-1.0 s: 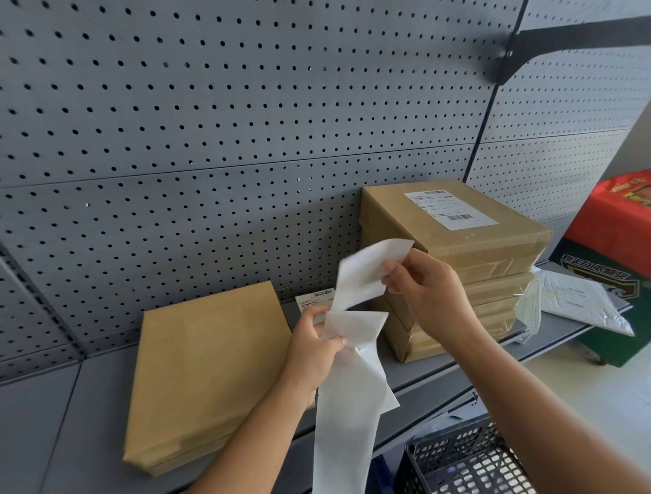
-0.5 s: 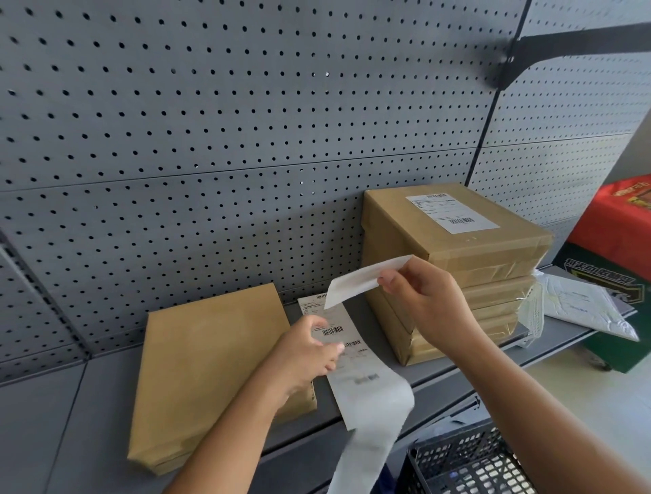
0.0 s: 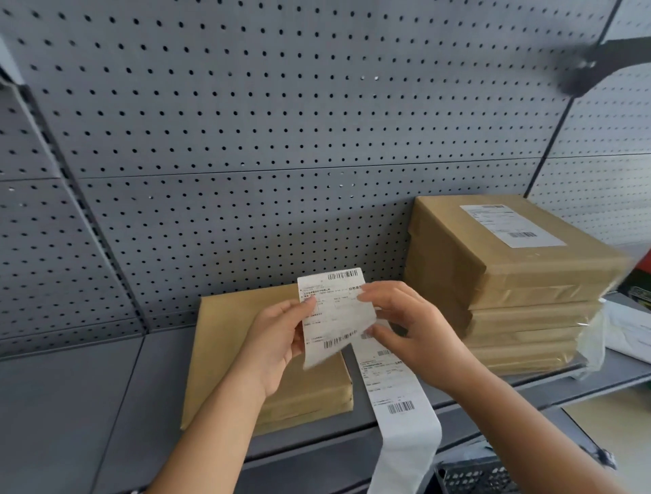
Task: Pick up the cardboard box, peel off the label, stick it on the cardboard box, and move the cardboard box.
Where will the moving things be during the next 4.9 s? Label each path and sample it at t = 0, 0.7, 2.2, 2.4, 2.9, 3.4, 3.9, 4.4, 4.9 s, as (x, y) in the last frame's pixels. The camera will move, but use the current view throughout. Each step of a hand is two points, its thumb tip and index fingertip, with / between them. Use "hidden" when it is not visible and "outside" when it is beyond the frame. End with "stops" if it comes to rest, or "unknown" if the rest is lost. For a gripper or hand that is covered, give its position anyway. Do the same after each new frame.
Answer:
white shipping label: (335, 314) (264, 329) (264, 338) (259, 340) (263, 338) (261, 340) stops
left hand: (311, 303)/(320, 310) (238, 318)/(249, 320) (250, 318)/(248, 294) (252, 323)/(248, 300) (238, 325)/(232, 299) (249, 345)/(243, 317) (255, 376)/(255, 337) (220, 399)/(216, 353) (201, 395)/(212, 390)
right hand: (366, 330)/(355, 300) (292, 311)/(288, 322) (275, 319)/(269, 309) (258, 324)/(257, 310) (277, 315)/(279, 294) (279, 338)/(278, 313) (258, 376)/(251, 340) (305, 382)/(306, 343) (331, 368)/(327, 359)

